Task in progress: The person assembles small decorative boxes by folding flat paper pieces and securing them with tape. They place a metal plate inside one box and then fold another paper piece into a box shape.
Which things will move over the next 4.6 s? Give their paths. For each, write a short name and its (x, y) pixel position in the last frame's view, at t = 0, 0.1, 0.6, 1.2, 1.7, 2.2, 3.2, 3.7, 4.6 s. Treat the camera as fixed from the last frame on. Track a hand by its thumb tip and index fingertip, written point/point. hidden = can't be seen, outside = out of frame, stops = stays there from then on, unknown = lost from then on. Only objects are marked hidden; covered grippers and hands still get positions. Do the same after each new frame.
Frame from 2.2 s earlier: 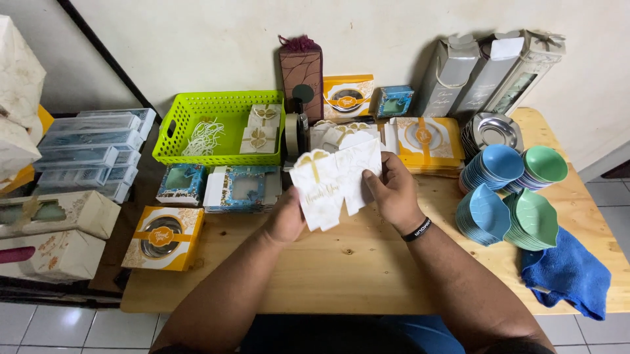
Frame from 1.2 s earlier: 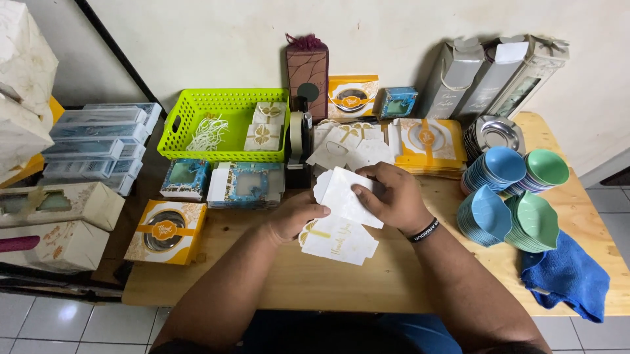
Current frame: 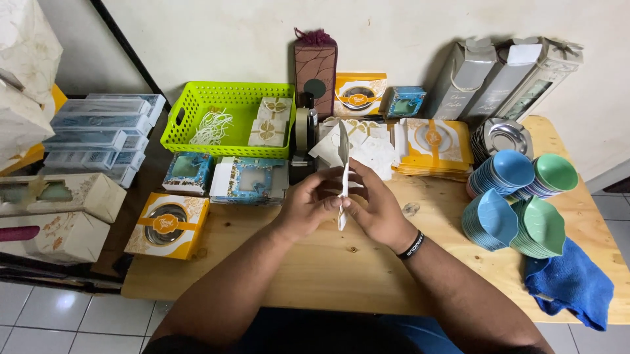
white and gold paper gift box: (344, 177) (348, 173) (347, 175) (339, 171) (347, 161) (345, 162) (343, 164) (338, 165) (351, 180)
left hand: (346, 201)/(342, 170) (344, 200)/(341, 173) (348, 201)/(343, 173) (337, 194)/(338, 178) (316, 177)/(304, 152) (315, 174)/(300, 153) (333, 178)/(328, 177) (332, 179)/(327, 178) (338, 187)/(333, 186)
right hand: (342, 200)/(349, 159) (342, 200)/(348, 157) (346, 200)/(341, 167) (357, 196)/(352, 173) (381, 183)/(378, 175) (376, 178)/(372, 169) (361, 199)/(352, 191) (396, 164)/(382, 162) (388, 193)/(366, 170)

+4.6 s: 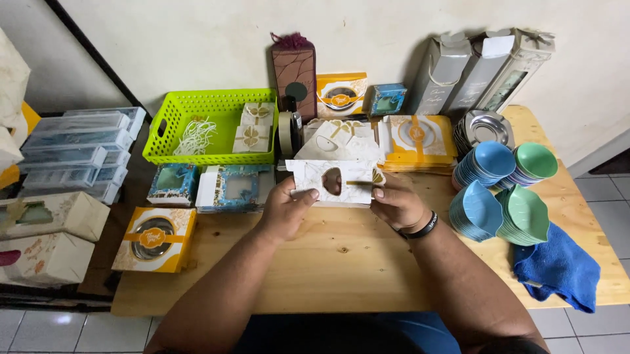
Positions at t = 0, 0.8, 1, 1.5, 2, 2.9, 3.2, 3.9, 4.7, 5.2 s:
left hand: (322, 189)/(318, 189) (300, 186)/(284, 158) (334, 205)/(334, 167) (333, 204)/(328, 192) (325, 211)/(315, 162) (327, 208)/(304, 160) (330, 214)/(307, 159) (328, 194)/(310, 147) (331, 196)/(311, 161) (307, 189)/(309, 160)
right hand: (371, 192)/(349, 171) (351, 160)/(339, 167) (366, 171)/(357, 174) (357, 172)/(352, 169) (356, 201)/(330, 171) (349, 204)/(378, 140) (353, 213)/(373, 148) (345, 210)/(345, 142) (335, 202)/(355, 149) (351, 181)/(343, 150)

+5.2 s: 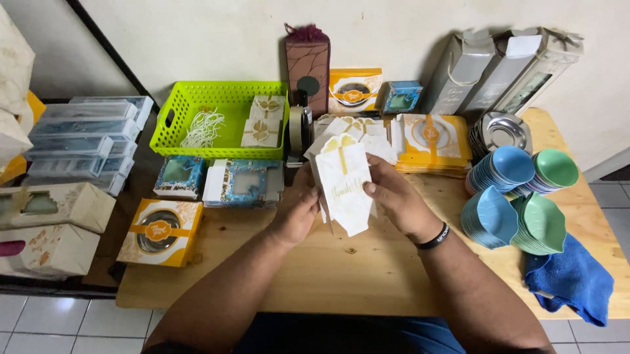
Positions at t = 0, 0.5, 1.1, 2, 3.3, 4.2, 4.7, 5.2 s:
white and gold paper gift box: (344, 186) (348, 186) (339, 180) (337, 174) (341, 177) (341, 177) (347, 195) (349, 187)
black thread snips: hidden hidden (415, 235) (382, 194) (369, 199) (366, 208) (378, 204) (405, 197)
left hand: (319, 188)/(320, 158) (329, 202)/(324, 178) (328, 187)/(331, 194) (327, 190)/(327, 183) (340, 210)/(329, 219) (342, 189)/(347, 178) (346, 199)/(343, 209) (340, 194)/(339, 200)
right hand: (365, 183)/(356, 149) (356, 212)/(353, 167) (415, 244)/(418, 211) (379, 197)/(381, 191) (380, 197)/(383, 196) (363, 212)/(366, 201) (383, 194)/(375, 197) (409, 188)/(390, 183)

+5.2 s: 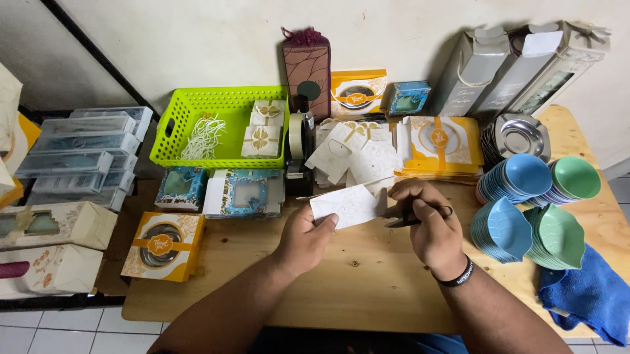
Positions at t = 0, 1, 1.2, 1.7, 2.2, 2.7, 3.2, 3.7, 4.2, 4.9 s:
white and gold paper gift box: (350, 204) (347, 207) (346, 207) (358, 218) (363, 224) (352, 217) (348, 208) (350, 214) (351, 214) (352, 224)
black thread snips: (408, 216) (412, 217) (413, 214) (412, 219) (409, 242) (409, 240) (392, 242) (385, 231) stops
left hand: (340, 211)/(340, 217) (334, 214)/(336, 200) (331, 212)/(334, 198) (342, 227)/(347, 213) (352, 227)/(349, 214) (338, 223)/(334, 212) (337, 216)/(336, 210) (343, 223)/(343, 220) (344, 226)/(343, 220) (354, 233)/(358, 231)
right hand: (413, 207)/(393, 202) (414, 203)/(395, 196) (406, 203)/(391, 200) (397, 227)/(376, 220) (395, 250)/(373, 229) (402, 228)/(372, 210) (409, 232)/(381, 235) (407, 216)/(380, 226) (400, 217)/(377, 227) (402, 207)/(380, 222)

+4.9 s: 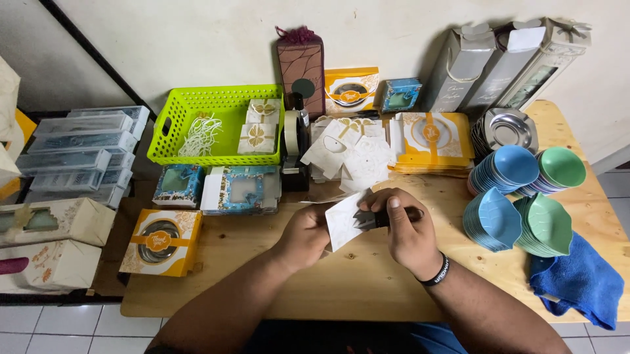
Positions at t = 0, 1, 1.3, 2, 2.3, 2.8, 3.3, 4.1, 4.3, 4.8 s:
white and gold paper gift box: (346, 216) (344, 213) (341, 211) (362, 189) (357, 195) (342, 188) (330, 181) (366, 179) (366, 175) (351, 198)
black thread snips: (379, 219) (398, 224) (393, 210) (416, 189) (405, 209) (384, 204) (397, 202) (409, 210) (412, 213) (424, 222)
left hand: (349, 225)/(352, 222) (346, 220)/(348, 240) (338, 226)/(351, 221) (287, 209)/(305, 209) (346, 266)/(321, 174) (330, 203)/(327, 176) (307, 183)/(308, 177) (298, 184)/(312, 172) (329, 207)/(308, 170) (338, 219)/(326, 183)
right hand: (394, 196)/(373, 212) (409, 199)/(390, 211) (382, 202)/(372, 192) (406, 182)/(405, 186) (395, 187)/(394, 192) (374, 199)/(366, 203) (389, 200)/(389, 188) (393, 190)/(392, 185) (380, 183)/(379, 191) (364, 210)/(366, 171)

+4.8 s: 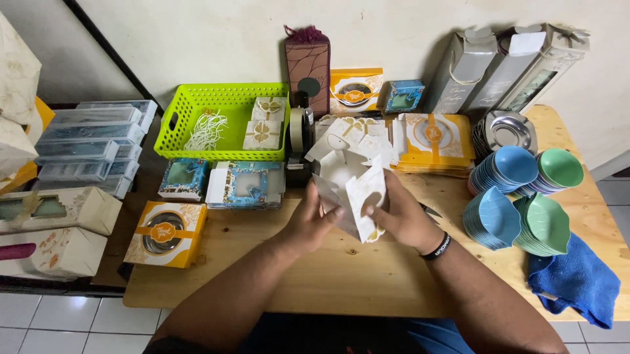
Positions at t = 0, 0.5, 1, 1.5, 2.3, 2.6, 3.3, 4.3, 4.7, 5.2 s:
white and gold paper gift box: (354, 194) (353, 199) (356, 202) (353, 191) (352, 189) (343, 184) (353, 201) (353, 185) stops
left hand: (342, 215)/(330, 179) (357, 234)/(320, 170) (348, 242)/(324, 169) (351, 223)/(317, 161) (358, 224)/(313, 163) (349, 217)/(304, 163) (356, 226)/(326, 169) (353, 226)/(323, 174) (353, 224)/(323, 176) (353, 226)/(321, 171)
right hand: (368, 206)/(370, 168) (353, 223)/(361, 169) (361, 233)/(368, 171) (366, 219)/(375, 163) (359, 217)/(377, 160) (370, 204)/(388, 173) (357, 218)/(378, 171) (363, 210)/(382, 175) (370, 199)/(398, 174) (381, 206)/(387, 176)

